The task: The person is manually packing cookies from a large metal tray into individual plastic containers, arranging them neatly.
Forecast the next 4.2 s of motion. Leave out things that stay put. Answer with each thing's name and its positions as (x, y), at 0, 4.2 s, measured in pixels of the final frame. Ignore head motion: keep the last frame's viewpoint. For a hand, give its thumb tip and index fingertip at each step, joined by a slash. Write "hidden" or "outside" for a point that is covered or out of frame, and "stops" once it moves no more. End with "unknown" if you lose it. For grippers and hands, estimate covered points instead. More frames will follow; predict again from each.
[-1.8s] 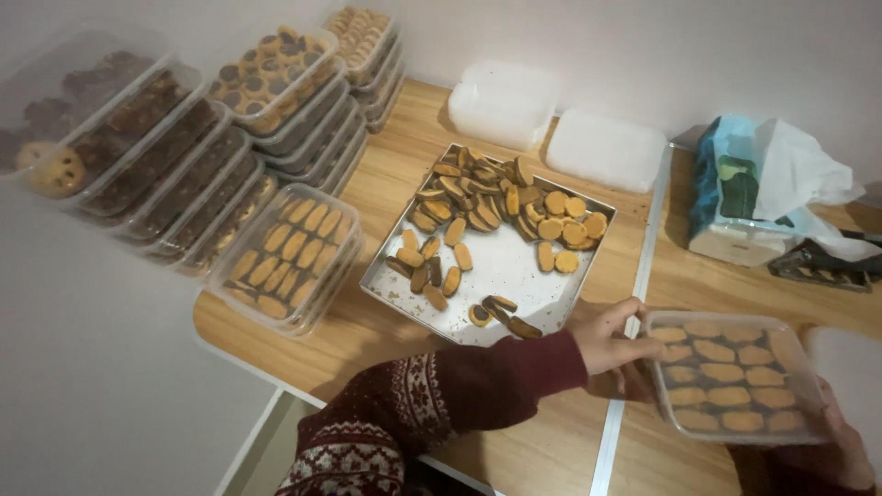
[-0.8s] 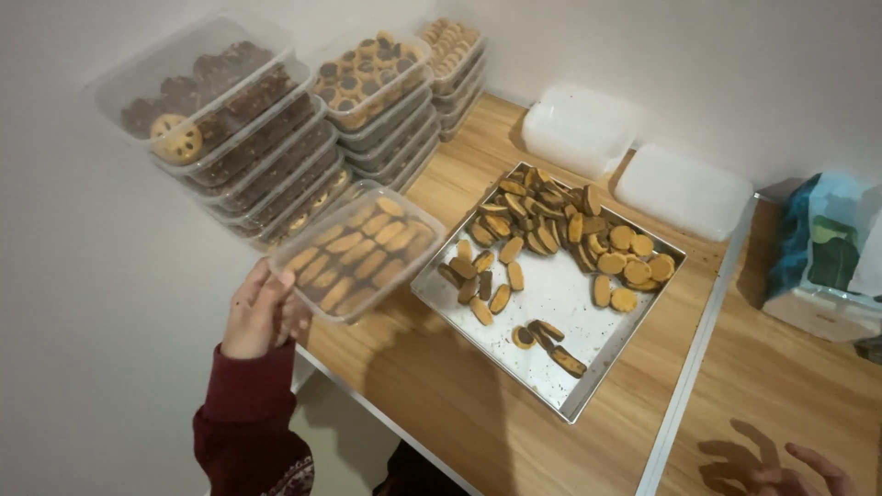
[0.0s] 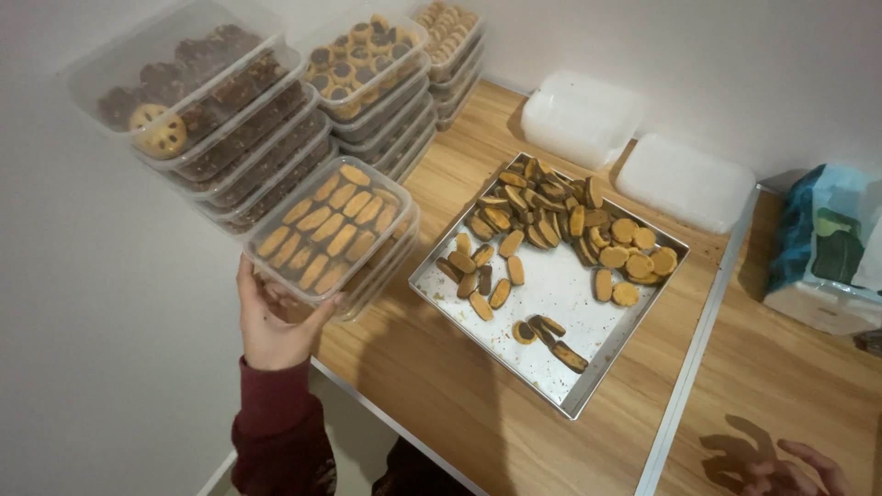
lidded clear container filled with oval cookies: (328, 231) (353, 213)

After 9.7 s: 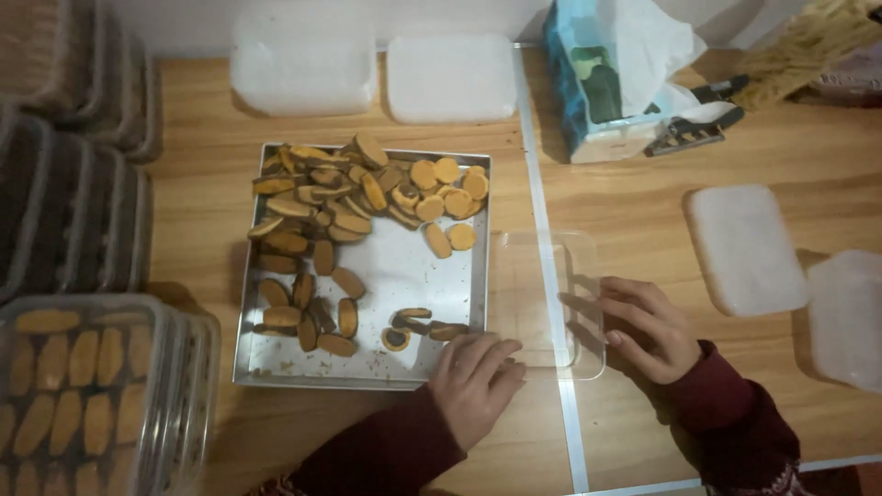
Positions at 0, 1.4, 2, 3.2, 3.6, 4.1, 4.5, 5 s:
oval chocolate-edged sandwich cookie: hidden hidden hidden hidden (506, 247) (534, 245) (536, 239) (539, 250)
left hand: (524, 367)/(515, 372) (518, 383)/(537, 374) (512, 401)/(513, 401) (509, 400)/(508, 412) (515, 392)/(516, 411) (526, 394)/(531, 401) (539, 387)/(532, 383) (540, 388)/(531, 396)
right hand: (612, 332)/(596, 304) (505, 309)/(489, 299) (445, 207)/(438, 193) (407, 248)/(389, 223) (517, 277)/(500, 222) (539, 262)/(525, 219) (537, 254)/(531, 221) (546, 263)/(532, 228)

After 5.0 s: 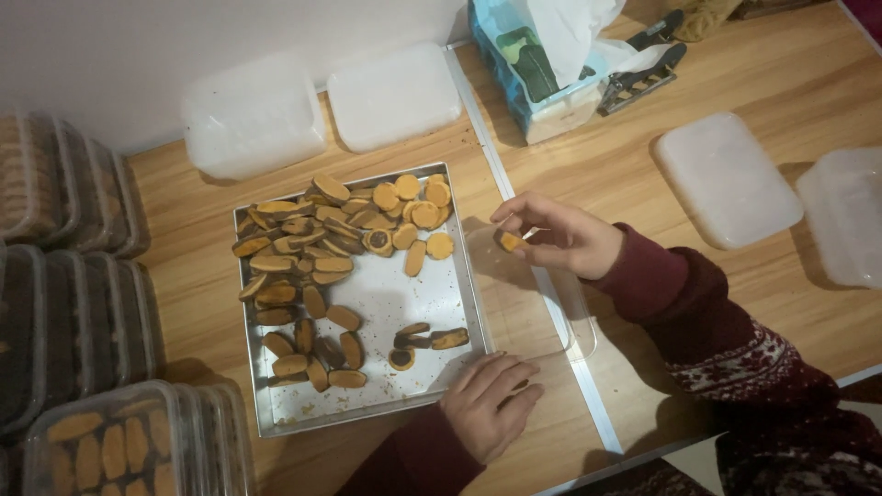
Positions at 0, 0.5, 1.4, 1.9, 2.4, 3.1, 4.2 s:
oval chocolate-edged sandwich cookie: (509, 242) (512, 264) (491, 249) stops
right hand: (520, 252)/(495, 224) (521, 281)/(506, 257) (496, 253)/(492, 239) (490, 263)/(500, 247) (500, 261)/(504, 243) (500, 260)/(502, 245) (492, 260)/(507, 245)

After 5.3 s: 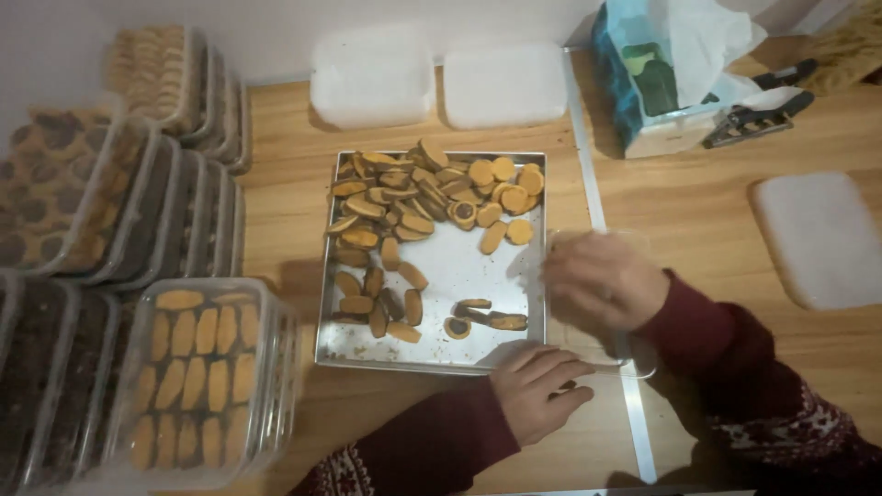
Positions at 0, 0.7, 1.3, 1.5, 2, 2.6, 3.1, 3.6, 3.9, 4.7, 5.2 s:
oval chocolate-edged sandwich cookie: hidden hidden hidden hidden hidden (438, 243) (443, 241) (454, 253) (459, 266) (461, 267) (469, 260)
left hand: (592, 381)/(582, 391) (586, 373)/(590, 373) (458, 274)/(460, 243) (415, 242)/(418, 227) (418, 240)/(394, 213) (427, 253)/(419, 244) (442, 251)/(432, 238) (460, 262)/(449, 252) (464, 266)/(465, 251) (466, 278)/(462, 250) (472, 271)/(470, 241)
right hand: (557, 292)/(539, 280) (547, 322)/(526, 309) (688, 279)/(681, 239) (669, 292)/(662, 246) (668, 300)/(633, 264) (652, 306)/(634, 269) (651, 307)/(632, 270) (648, 306)/(632, 270) (647, 304)/(631, 271) (647, 306)/(631, 270) (656, 291)/(640, 288)

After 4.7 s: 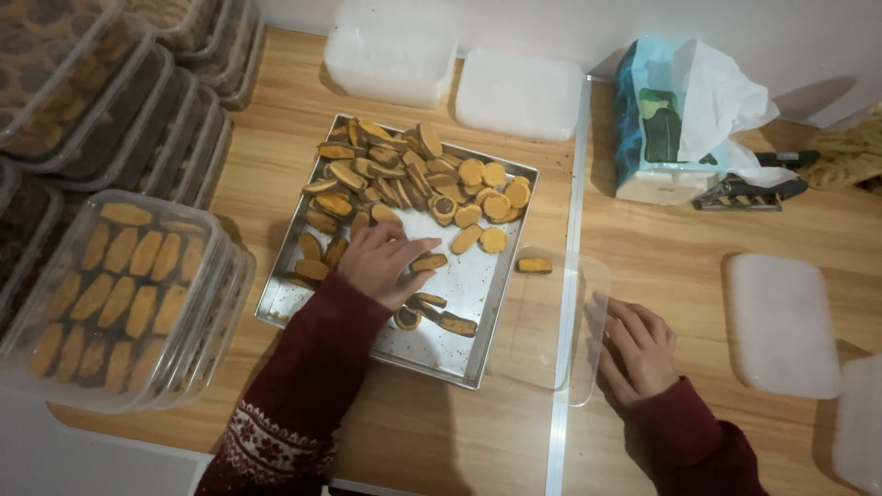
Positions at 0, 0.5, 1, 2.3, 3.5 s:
oval chocolate-edged sandwich cookie: (429, 262) (436, 256) (523, 326) (538, 283) (535, 275)
left hand: (431, 274)/(434, 245) (437, 268)/(440, 237) (523, 340)/(521, 293) stops
right hand: (599, 348)/(592, 309) (609, 334)/(595, 327) (569, 375)/(555, 355) (550, 326)/(550, 309) (543, 334)/(535, 293)

